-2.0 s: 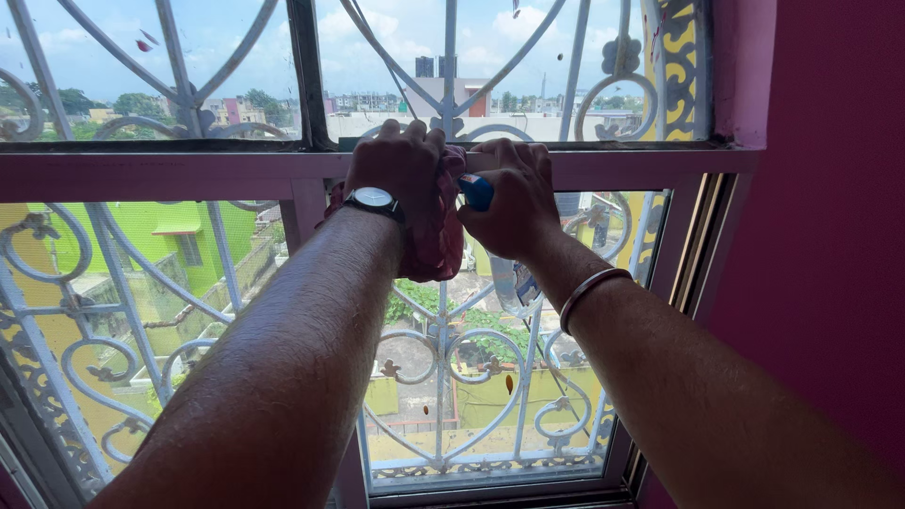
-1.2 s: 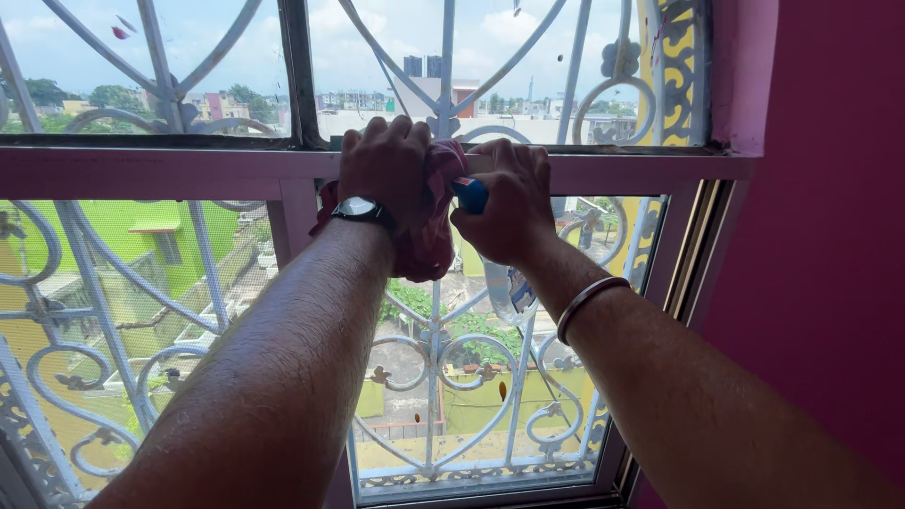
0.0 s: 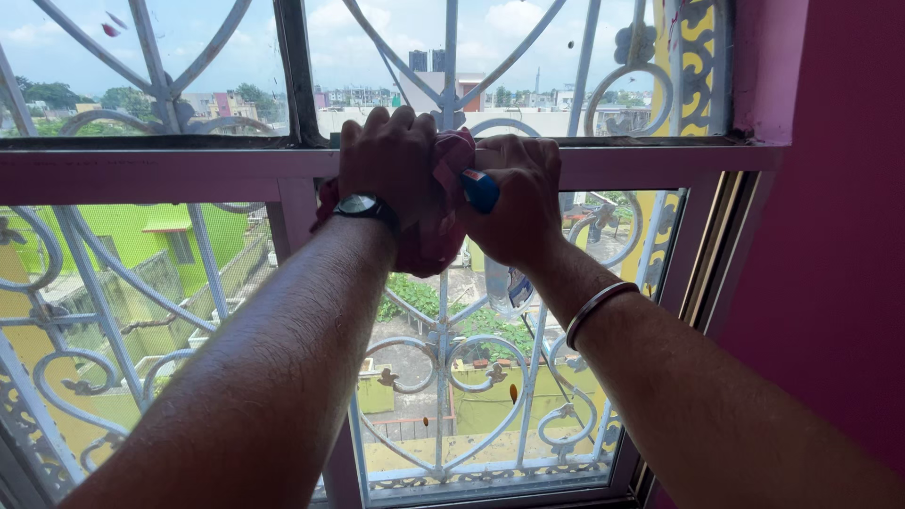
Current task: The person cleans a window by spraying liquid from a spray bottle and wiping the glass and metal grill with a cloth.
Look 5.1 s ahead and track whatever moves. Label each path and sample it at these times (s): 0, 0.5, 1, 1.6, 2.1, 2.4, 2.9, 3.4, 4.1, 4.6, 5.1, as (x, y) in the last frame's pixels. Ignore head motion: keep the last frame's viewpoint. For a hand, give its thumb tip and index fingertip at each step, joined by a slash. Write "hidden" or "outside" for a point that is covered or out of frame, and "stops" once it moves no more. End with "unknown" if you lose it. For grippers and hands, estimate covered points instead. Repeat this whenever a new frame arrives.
left hand: (449, 175)/(421, 145) (445, 172)/(422, 130) (450, 176)/(416, 125) (453, 148)/(418, 128) (443, 160)/(418, 130) (457, 146)/(409, 134) (462, 134)/(409, 133) (422, 194)/(409, 127) (454, 123)/(410, 133) (436, 169)/(407, 130) (434, 145)/(399, 129)
right hand: (450, 194)/(458, 176) (466, 207)/(469, 193) (459, 210)/(468, 197) (447, 193)/(458, 157) (461, 209)/(463, 192) (443, 202)/(458, 181) (444, 186)/(460, 157) (459, 204)/(464, 191) (444, 192)/(455, 166) (449, 201)/(457, 188) (439, 201)/(456, 184)

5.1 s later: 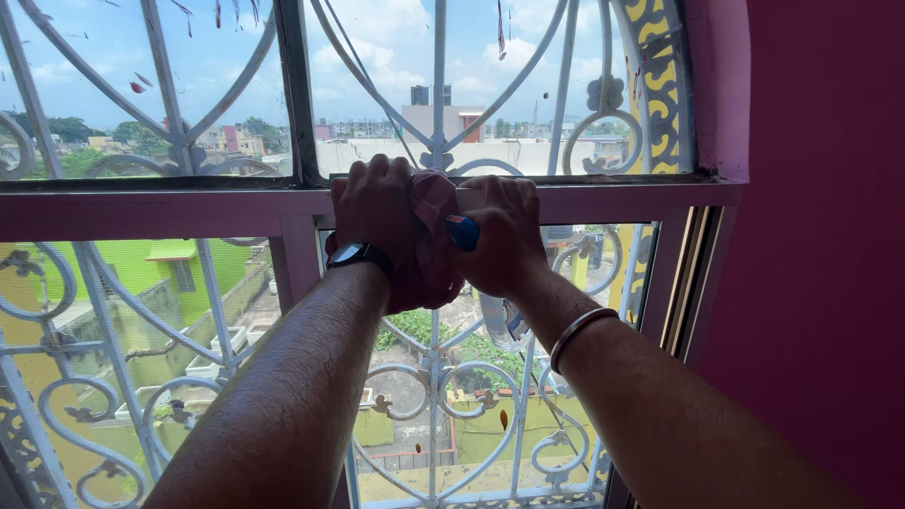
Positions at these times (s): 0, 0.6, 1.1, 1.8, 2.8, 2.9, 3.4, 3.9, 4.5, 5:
left hand: (434, 192)/(403, 179) (455, 176)/(415, 176) (440, 213)/(412, 185) (446, 183)/(410, 181) (440, 215)/(407, 181) (452, 202)/(405, 174) (450, 168)/(407, 175) (452, 183)/(413, 172) (444, 207)/(411, 186) (426, 224)/(416, 194)

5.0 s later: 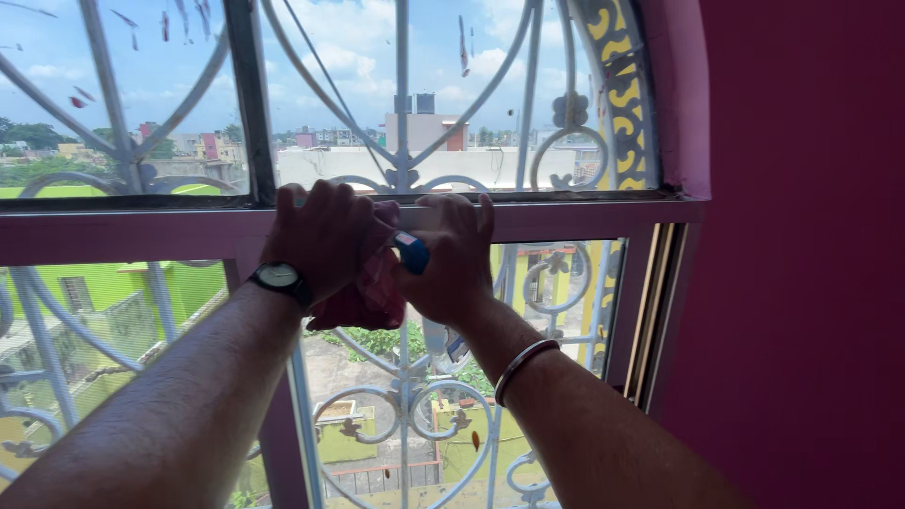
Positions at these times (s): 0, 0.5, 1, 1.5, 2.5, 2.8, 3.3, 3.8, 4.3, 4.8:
dark pink cloth: (371, 280) (448, 308) (563, 294) (552, 306) (478, 209) (491, 211) (481, 180) (487, 186) (481, 178) (483, 185)
clear spray bottle with blue nozzle: (441, 325) (597, 406) (625, 401) (543, 385) (601, 252) (609, 243) (603, 178) (577, 165) (557, 169) (554, 169)
sliding glass window pane: (441, 382) (418, 374) (418, 354) (403, 318) (322, 342) (291, 352) stops
left hand: (375, 244)/(363, 214) (449, 266)/(435, 204) (562, 252)/(556, 192) (542, 271)/(539, 229) (482, 158)/(464, 148) (495, 137)/(479, 120) (482, 127)/(479, 103) (484, 136)/(482, 112) (482, 138)/(488, 102) (484, 132)/(478, 104)
right hand: (392, 265)/(401, 242) (575, 390)/(572, 392) (607, 397)/(597, 388) (521, 371)/(514, 361) (576, 227)/(571, 229) (567, 176)/(569, 182) (574, 81)/(570, 100) (554, 76)/(550, 87) (536, 86)/(536, 98) (533, 90)/(528, 114)

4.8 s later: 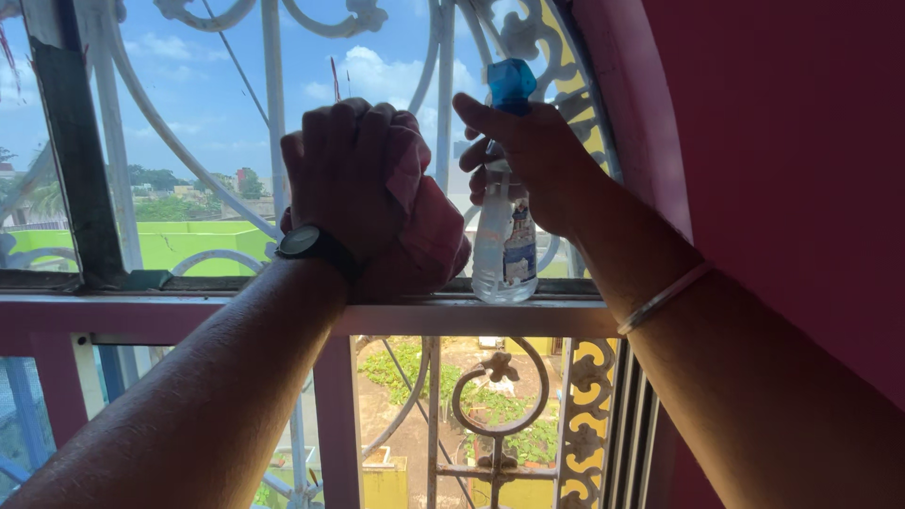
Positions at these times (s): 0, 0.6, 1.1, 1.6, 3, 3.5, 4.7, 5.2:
dark pink cloth: (419, 219) (402, 208) (407, 209) (404, 210) (409, 210) (414, 212) stops
left hand: (414, 156)/(405, 124) (394, 154)/(376, 114) (399, 152)/(377, 115) (396, 161)/(373, 114) (400, 153)/(379, 114) (405, 157)/(379, 110) (403, 153)/(384, 108) (403, 164)/(380, 112)
right hand: (463, 102)/(471, 135) (500, 86)/(481, 126) (518, 73)/(484, 126) (521, 77)/(483, 128) (524, 85)/(490, 134) (526, 83)/(496, 130) stops

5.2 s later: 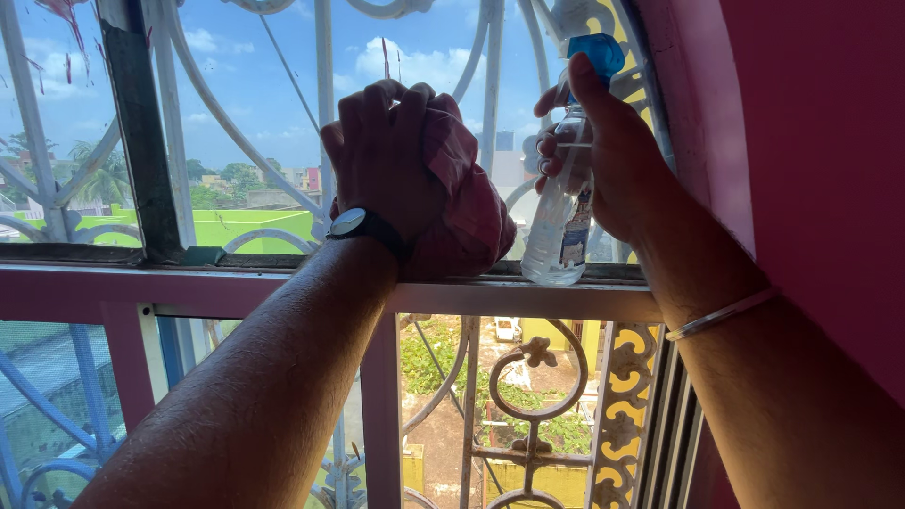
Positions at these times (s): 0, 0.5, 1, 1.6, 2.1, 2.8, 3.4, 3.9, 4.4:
dark pink cloth: (460, 195) (458, 194) (458, 194) (456, 189) (457, 193) (463, 196) (473, 196) (489, 169) (500, 198)
left hand: (447, 145)/(426, 91) (451, 149)/(425, 89) (446, 137)/(425, 86) (447, 135)/(427, 85) (452, 152)/(418, 79) (483, 141)/(453, 127) (467, 168)/(479, 114) (506, 108)/(509, 78) (523, 146)/(545, 88)
right hand: (587, 63)/(547, 113) (584, 61)/(546, 110) (585, 62)/(546, 109) (586, 57)/(549, 109) (584, 55)/(550, 112) (574, 51)/(548, 111) (570, 49)/(548, 113) (562, 50)/(537, 114) (578, 42)/(541, 110)

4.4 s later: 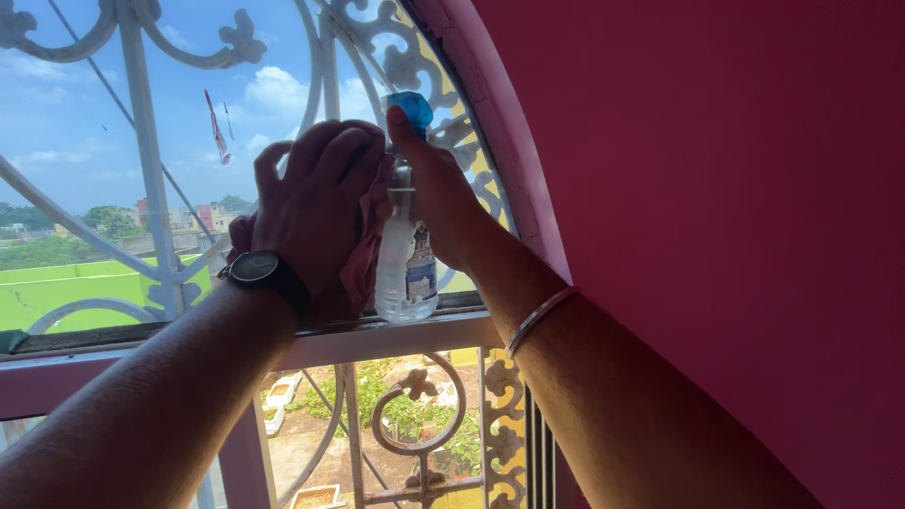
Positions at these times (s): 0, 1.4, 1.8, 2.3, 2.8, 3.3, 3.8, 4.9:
dark pink cloth: (353, 247) (341, 195) (336, 263) (310, 226) (349, 255) (356, 266) (333, 275) (338, 241)
left hand: (369, 199)/(381, 148) (351, 193)/(358, 111) (348, 274)/(376, 194) (306, 209)/(288, 132) (360, 246)/(371, 168) (368, 260)/(389, 188) (374, 270)/(401, 213) (341, 227)/(327, 151)
right hand: (396, 111)/(381, 166) (413, 111)/(388, 173) (404, 112)/(386, 141) (403, 114)/(379, 154) (414, 108)/(383, 149) (413, 107)/(379, 137) (424, 111)/(397, 143) (400, 119)/(380, 156)

